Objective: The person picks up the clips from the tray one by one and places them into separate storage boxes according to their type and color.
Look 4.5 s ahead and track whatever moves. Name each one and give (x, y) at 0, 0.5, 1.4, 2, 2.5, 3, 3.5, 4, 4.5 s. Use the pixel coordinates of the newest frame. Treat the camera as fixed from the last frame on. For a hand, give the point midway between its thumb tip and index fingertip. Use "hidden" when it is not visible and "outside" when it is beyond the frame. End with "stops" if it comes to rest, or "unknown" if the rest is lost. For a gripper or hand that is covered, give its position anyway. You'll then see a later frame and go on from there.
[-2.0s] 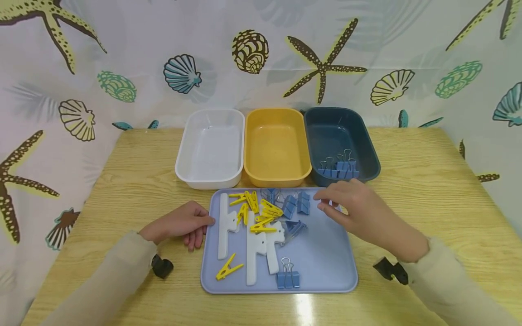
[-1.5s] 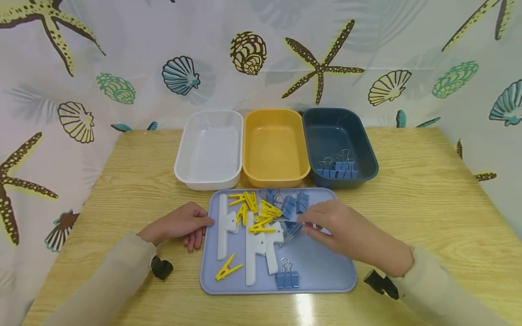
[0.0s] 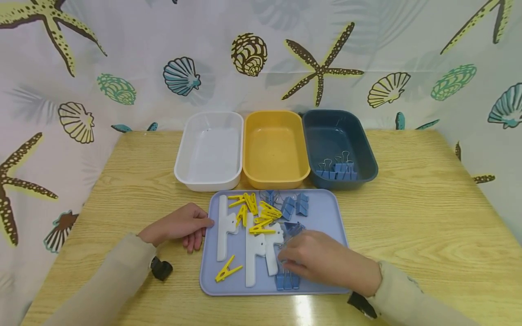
blue binder clip: (287, 281) (289, 280) (297, 267) (305, 250) (310, 243) (313, 236) (315, 223) (316, 216) (318, 210)
right hand: (283, 261) (285, 264) (292, 249) (303, 234) (310, 225) (312, 221) (316, 212) (318, 206) (321, 201)

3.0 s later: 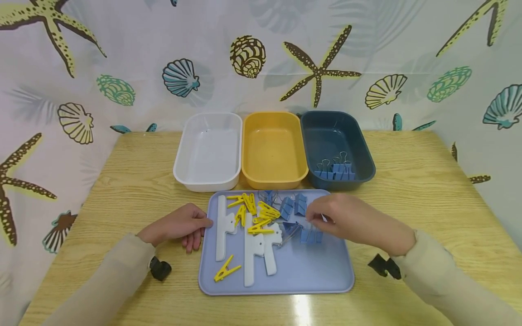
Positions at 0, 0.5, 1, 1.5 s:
blue binder clip: (311, 235) (314, 223) (314, 216) (316, 210)
right hand: (311, 221) (314, 212) (317, 205) (319, 201)

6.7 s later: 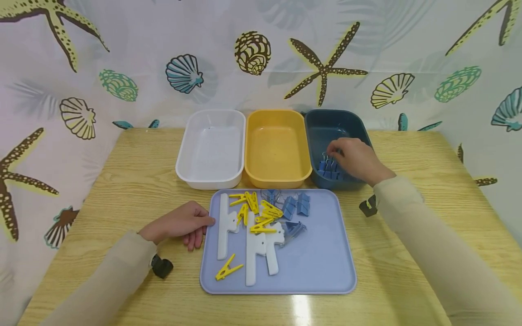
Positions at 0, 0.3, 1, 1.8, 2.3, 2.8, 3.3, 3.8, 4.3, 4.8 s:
right hand: (328, 155) (327, 156) (327, 155) (329, 154) (331, 154) (329, 158) (319, 164) (303, 187) (288, 217) (286, 226)

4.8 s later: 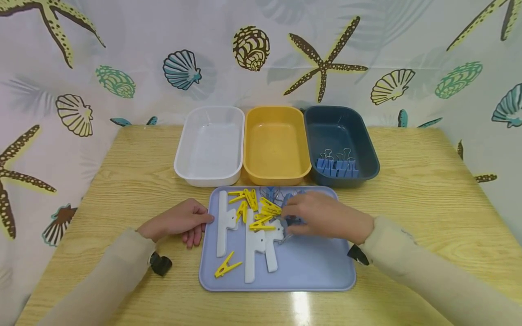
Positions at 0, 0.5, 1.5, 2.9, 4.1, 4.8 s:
blue binder clip: (292, 225) (303, 238) (304, 246) stops
blue binder clip: (303, 201) (303, 201) (308, 206) (324, 233) (325, 232) (327, 239)
blue binder clip: (289, 205) (289, 205) (289, 205) (303, 215) (302, 215) (306, 218)
right hand: (285, 224) (299, 224) (303, 199) (312, 213) (317, 215) (309, 202)

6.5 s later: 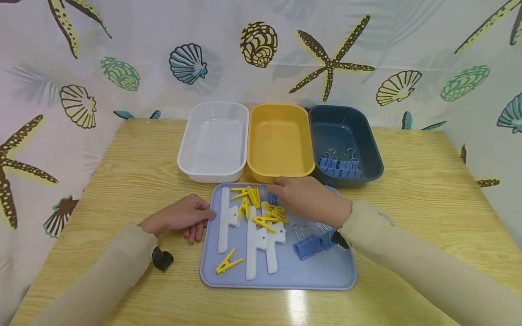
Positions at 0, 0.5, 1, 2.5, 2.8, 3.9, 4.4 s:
blue binder clip: (272, 197) (279, 200) (284, 203) (291, 204) stops
right hand: (275, 196) (285, 199) (295, 206) (292, 190) (295, 191) (297, 194) (297, 196)

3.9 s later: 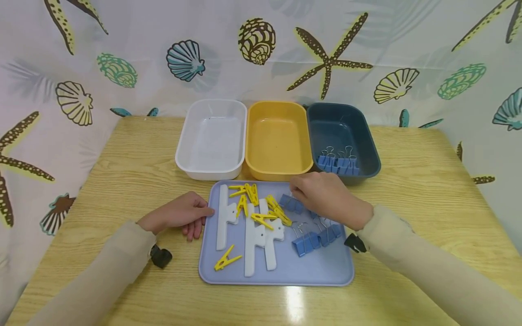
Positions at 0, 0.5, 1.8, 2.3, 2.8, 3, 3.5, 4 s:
blue binder clip: (291, 204) (291, 201) (298, 202) (301, 201) (304, 199) (306, 197) (309, 195) (312, 194)
right hand: (295, 192) (295, 193) (299, 192) (300, 190) (304, 187) (306, 186) (310, 184) (313, 184)

